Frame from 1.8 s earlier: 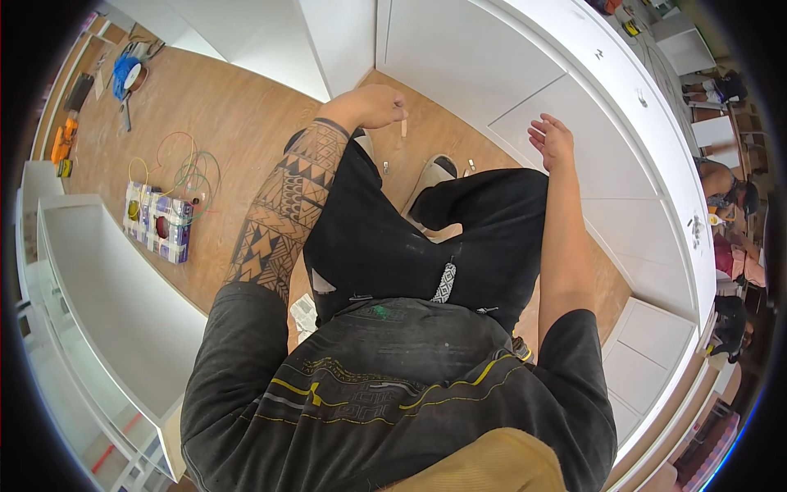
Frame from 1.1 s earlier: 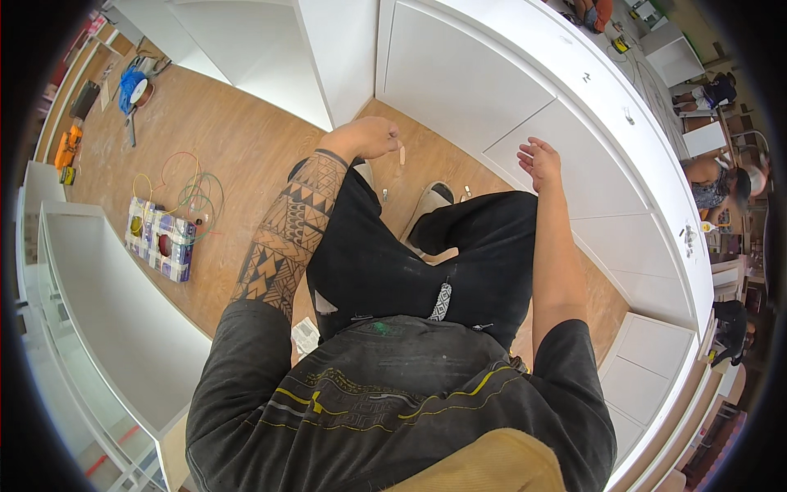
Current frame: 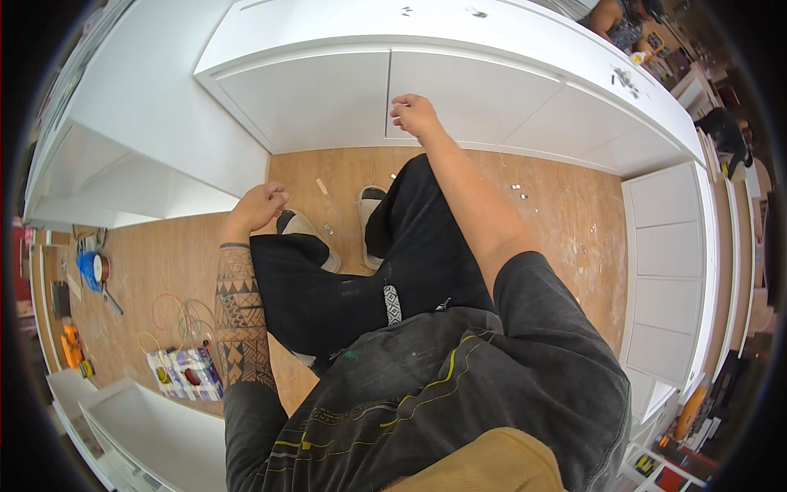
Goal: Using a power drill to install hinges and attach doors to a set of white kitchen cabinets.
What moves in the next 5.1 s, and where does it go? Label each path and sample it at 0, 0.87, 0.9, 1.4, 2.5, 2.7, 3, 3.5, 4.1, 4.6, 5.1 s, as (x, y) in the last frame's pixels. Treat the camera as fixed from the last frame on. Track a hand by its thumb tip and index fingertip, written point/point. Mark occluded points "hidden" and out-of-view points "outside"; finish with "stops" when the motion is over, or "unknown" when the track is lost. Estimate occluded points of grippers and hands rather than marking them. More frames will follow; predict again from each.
left hand: (284, 196)/(282, 193) (275, 208)/(274, 204) (276, 208)/(274, 203) (271, 215)/(269, 211) (269, 220)/(267, 212) (273, 215)/(271, 209) (274, 212)/(272, 204) (288, 199)/(285, 192) (291, 194)/(293, 192) (294, 194)/(294, 194) (291, 196)/(288, 190)
right hand: (394, 105)/(391, 103) (376, 107)/(374, 104) (375, 108)/(374, 104) (383, 95)/(406, 84) (539, 91)/(553, 87) (532, 78)/(540, 78) (519, 75)/(532, 75) (379, 77)/(375, 52) (386, 70)/(388, 48) (400, 63)/(386, 48) (418, 58)/(394, 46)

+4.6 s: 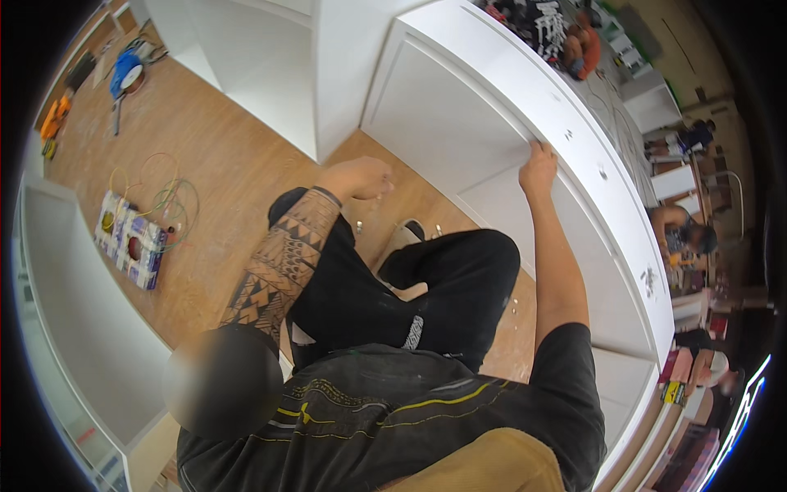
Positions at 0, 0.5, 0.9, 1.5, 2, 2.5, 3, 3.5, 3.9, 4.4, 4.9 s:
yellow and black cordless drill: (467, 392) (467, 392) (467, 392) (467, 392) (467, 392) (467, 392) (466, 393) (488, 401) (565, 409) (450, 184) (429, 162)
white cabinet door: (440, 119) (440, 119) (445, 121) (431, 130) (379, 134) (343, 126) (321, 106) (329, 112) (341, 110) (326, 130) (310, 135)
left hand: (390, 188)/(384, 186) (387, 187)/(383, 178) (388, 184)/(383, 182) (389, 184)/(381, 181) (403, 151)/(389, 139) (345, 133)/(342, 132) (304, 118)/(292, 107) (307, 120)/(289, 104) (335, 103)/(311, 96) (346, 101)/(322, 95) (341, 105)/(313, 105)
right hand: (532, 163)/(533, 143) (547, 172)/(539, 149) (532, 160)/(536, 143) (507, 174)/(515, 167) (414, 237)/(425, 217) (499, 446)/(504, 455) (449, 379)/(459, 390) (489, 391)/(491, 392) (561, 375)/(553, 359) (433, 169)/(430, 173) (413, 153)/(408, 156)

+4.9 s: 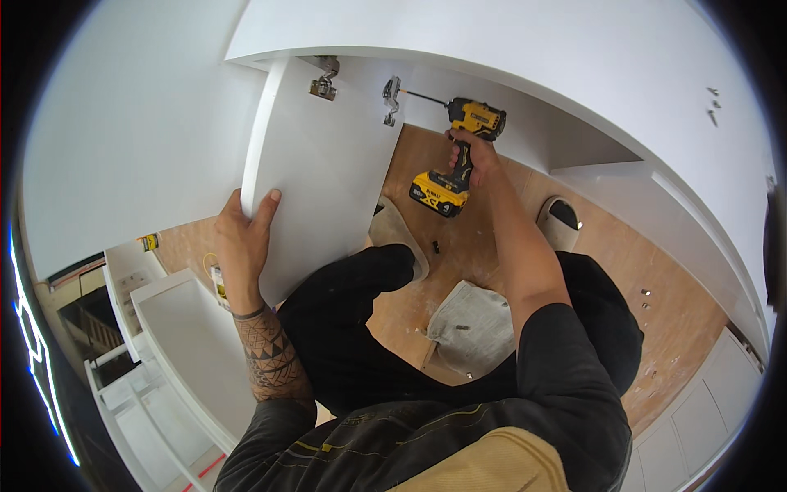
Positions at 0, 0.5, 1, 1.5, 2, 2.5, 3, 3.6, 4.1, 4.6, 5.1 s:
yellow and black cordless drill: (462, 154) (461, 155) (461, 155) (461, 156) (461, 156) (461, 155) (462, 152) (462, 154) (464, 153) (475, 137) (442, 149)
left hand: (274, 192)/(255, 203) (275, 179)/(255, 195) (275, 178)/(257, 190) (277, 175)/(259, 197) (278, 175)/(259, 198) (278, 176)/(259, 194) (278, 175)/(260, 194) (278, 174)/(260, 193) (276, 178)/(260, 193) (277, 172)/(258, 187) (278, 169)/(259, 183)
right hand: (450, 132)/(448, 136) (446, 133)/(446, 136) (447, 135)/(448, 137) (449, 132)/(446, 136) (448, 133)/(446, 136) (449, 131)/(449, 136) (448, 130)/(449, 135) (448, 130)/(448, 135) (450, 128)/(449, 132) (463, 96)/(452, 98) (422, 95)/(425, 100)

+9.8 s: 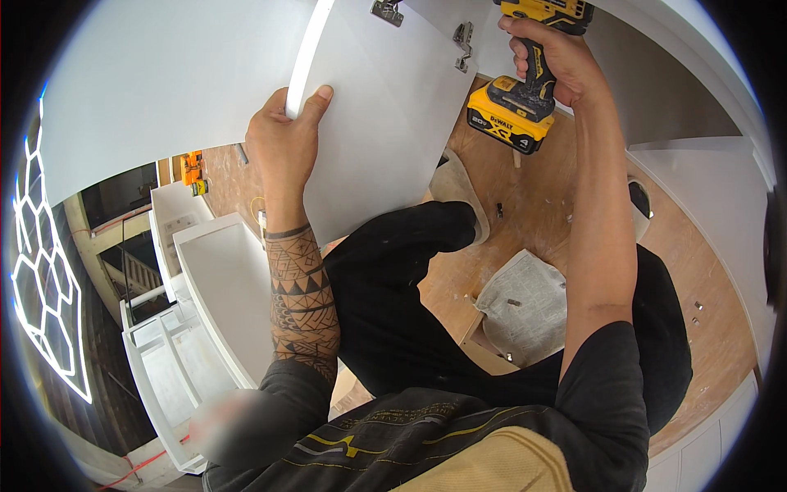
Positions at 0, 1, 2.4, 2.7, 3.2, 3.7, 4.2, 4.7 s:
yellow and black cordless drill: (534, 68) (510, 71) (558, 139) (555, 144) (555, 152) (555, 153) (555, 150) (548, 133)
white cabinet door: (381, 111) (361, 161) stops
left hand: (328, 88)/(312, 103) (324, 23)/(281, 0) (452, 38)/(457, 38) (460, 43)/(462, 42) (463, 46)/(467, 48) (464, 46)/(468, 50) (452, 27)/(455, 23) unknown
right hand: (505, 23)/(507, 27) (488, 32)/(487, 27) (549, 107)/(539, 106) (548, 114)/(538, 114) (549, 122)/(538, 121) (549, 125)/(540, 125) (549, 124)/(540, 124) (542, 105)/(535, 106)

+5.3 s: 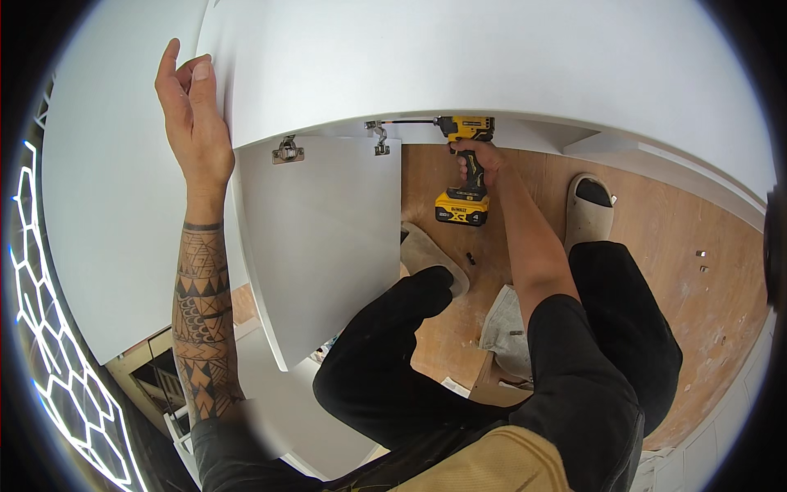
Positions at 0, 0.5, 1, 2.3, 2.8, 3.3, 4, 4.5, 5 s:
left hand: (206, 62)/(182, 40) (211, 61)/(190, 38) (208, 59)/(202, 37) (237, 38)/(211, 17) (256, 32)/(228, 8) (253, 33)/(227, 4) (251, 30)/outside (254, 21)/outside (261, 17)/outside

